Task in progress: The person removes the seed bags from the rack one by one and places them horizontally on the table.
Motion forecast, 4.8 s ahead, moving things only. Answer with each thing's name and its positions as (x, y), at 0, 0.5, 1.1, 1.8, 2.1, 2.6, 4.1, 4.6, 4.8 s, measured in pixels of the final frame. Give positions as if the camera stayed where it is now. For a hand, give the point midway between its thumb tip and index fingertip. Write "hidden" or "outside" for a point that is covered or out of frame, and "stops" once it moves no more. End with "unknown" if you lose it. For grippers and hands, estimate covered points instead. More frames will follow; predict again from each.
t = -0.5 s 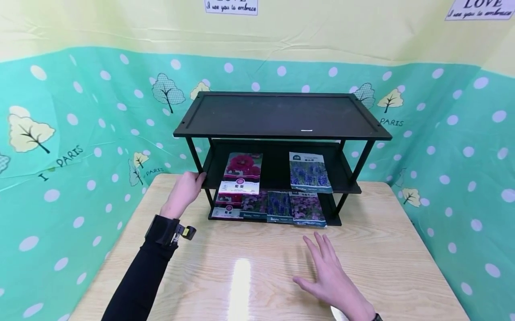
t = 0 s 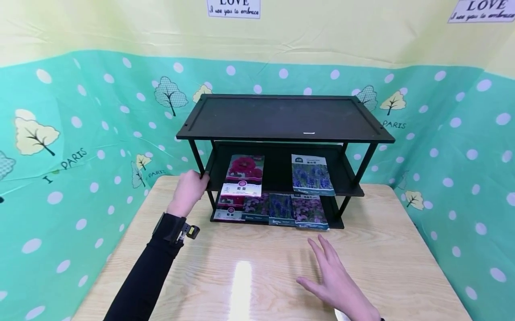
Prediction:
right hand: (305, 260) (314, 259) (338, 250) (359, 231) (369, 219) (376, 202) (379, 171) (359, 185) (354, 190)

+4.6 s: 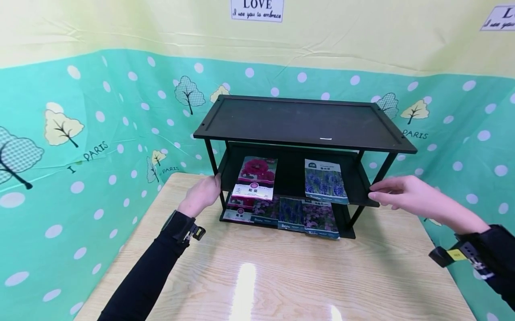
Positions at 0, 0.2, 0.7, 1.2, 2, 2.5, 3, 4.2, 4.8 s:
blue lavender seed packet: (325, 180) (325, 180) (325, 180) (325, 180) (325, 181) (324, 181) (323, 183) (349, 189) (366, 208)
right hand: (375, 194) (369, 199) (362, 200) (356, 204) (351, 202) (350, 203) (352, 203) (384, 212) (407, 237)

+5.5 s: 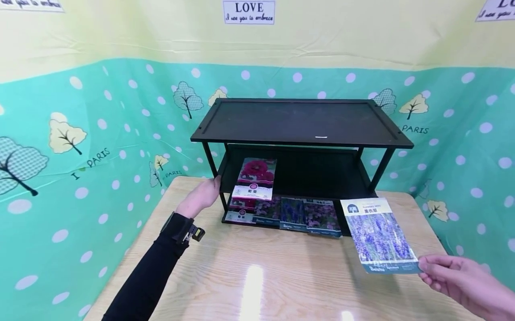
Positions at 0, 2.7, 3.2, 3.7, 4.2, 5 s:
blue lavender seed packet: (378, 234) (392, 268) stops

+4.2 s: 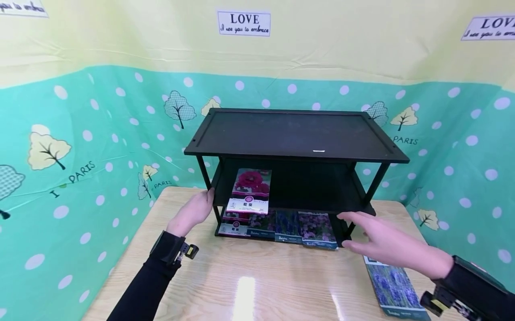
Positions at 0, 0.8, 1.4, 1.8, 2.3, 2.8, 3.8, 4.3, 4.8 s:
pink flower seed packet: (250, 190) (250, 190) (250, 190) (250, 190) (250, 190) (250, 195) (278, 195) (308, 197) (340, 203)
right hand: (341, 232) (309, 225) (286, 218) (270, 220) (266, 214) (267, 215) (300, 213) (336, 218) (374, 232)

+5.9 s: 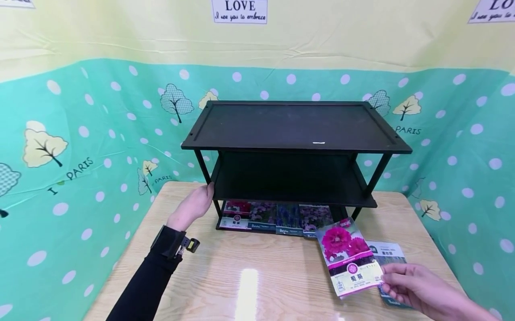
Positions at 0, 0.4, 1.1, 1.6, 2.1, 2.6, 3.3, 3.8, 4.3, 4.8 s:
pink flower seed packet: (348, 257) (358, 260) (362, 273) (356, 272) (353, 272) stops
right hand: (383, 279) (390, 283) (401, 304) (391, 307) (384, 302) (383, 300) (364, 269) (355, 257) (350, 247) (342, 238)

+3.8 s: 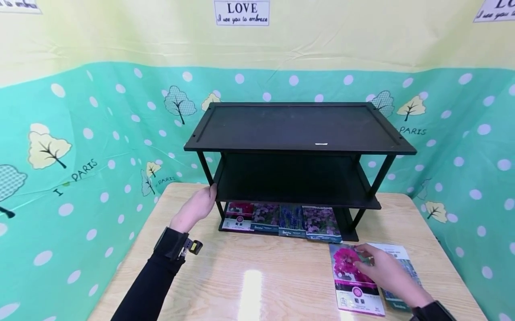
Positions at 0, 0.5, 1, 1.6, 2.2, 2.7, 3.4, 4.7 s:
right hand: (359, 260) (354, 249) (345, 240) (343, 239) (346, 242) (347, 242) (346, 241) (350, 242)

